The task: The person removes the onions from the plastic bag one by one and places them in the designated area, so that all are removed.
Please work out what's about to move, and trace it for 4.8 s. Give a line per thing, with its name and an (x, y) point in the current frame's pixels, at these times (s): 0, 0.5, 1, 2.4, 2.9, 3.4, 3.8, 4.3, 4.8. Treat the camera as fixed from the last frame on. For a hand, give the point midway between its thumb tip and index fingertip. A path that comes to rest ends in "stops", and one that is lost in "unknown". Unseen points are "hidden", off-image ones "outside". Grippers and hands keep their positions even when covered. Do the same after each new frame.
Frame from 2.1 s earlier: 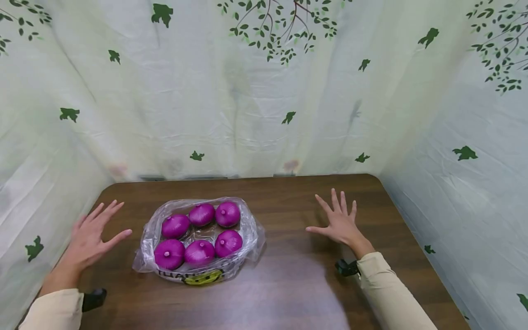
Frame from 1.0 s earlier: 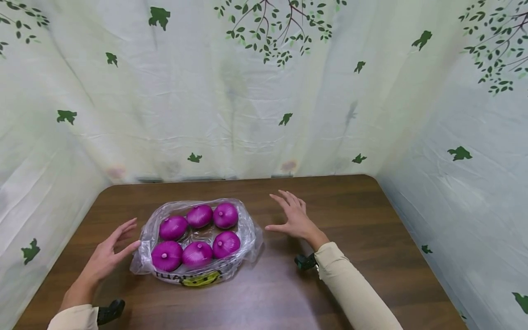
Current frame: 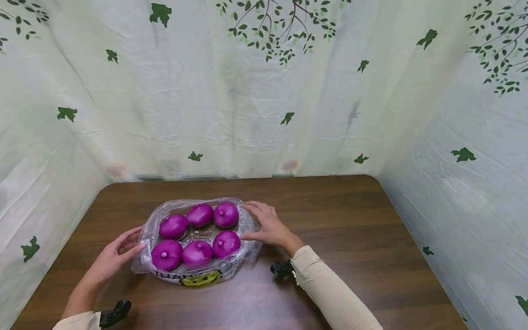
left hand: (137, 235) (133, 243) (135, 246) (139, 249) stops
right hand: (233, 221) (225, 227) (218, 232) (213, 241) (214, 244) stops

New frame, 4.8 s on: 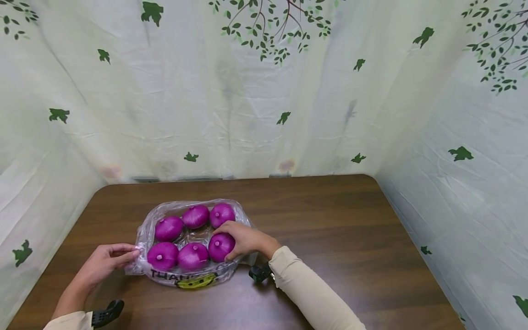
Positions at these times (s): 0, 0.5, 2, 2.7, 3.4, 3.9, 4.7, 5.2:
purple onion: (222, 247) (225, 239) (248, 216) (261, 206) (272, 203) (277, 203) stops
right hand: (212, 246) (215, 239) (239, 215) (252, 205) (263, 200) (268, 201) (273, 201) (273, 200)

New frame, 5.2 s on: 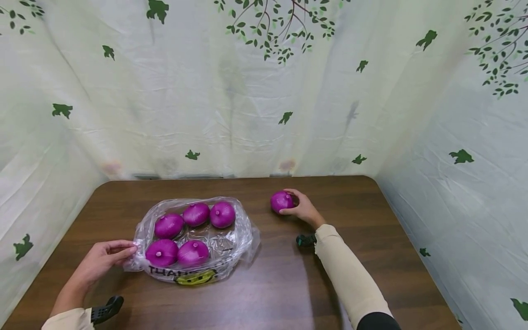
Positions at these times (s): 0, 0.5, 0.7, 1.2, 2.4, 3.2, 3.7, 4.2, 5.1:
right hand: (274, 200) (276, 196) (276, 191) (264, 190) (212, 218) (195, 239) (186, 246) (183, 254) (189, 247)

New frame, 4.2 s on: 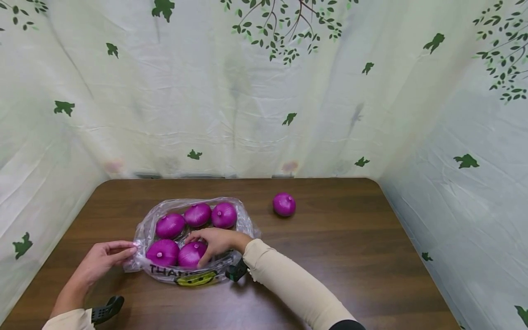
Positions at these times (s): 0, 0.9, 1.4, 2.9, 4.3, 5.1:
purple onion: (193, 255) (199, 248) (206, 241) (228, 227) (263, 212) (284, 202)
right hand: (184, 255) (190, 248) (197, 241) (221, 226) (257, 212) (277, 201)

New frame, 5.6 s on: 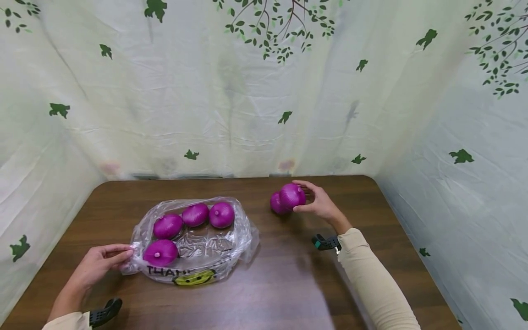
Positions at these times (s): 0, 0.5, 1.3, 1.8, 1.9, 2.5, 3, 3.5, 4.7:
purple onion: (293, 196) (303, 194) (307, 196) (307, 198) stops
right hand: (286, 195) (294, 193) (298, 195) (299, 196) (298, 197) (298, 199) (298, 198) (299, 195) (274, 183)

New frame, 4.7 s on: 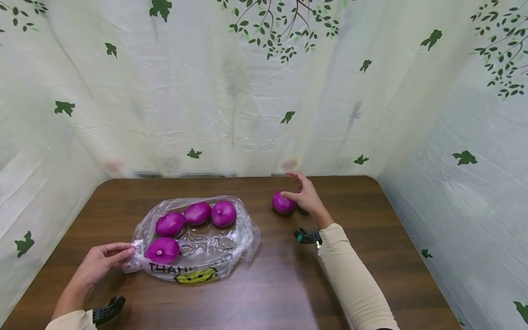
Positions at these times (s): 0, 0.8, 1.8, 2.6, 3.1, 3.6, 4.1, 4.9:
right hand: (276, 183) (254, 194) (228, 207) (203, 217) (189, 226) (174, 237) (162, 246) (156, 255)

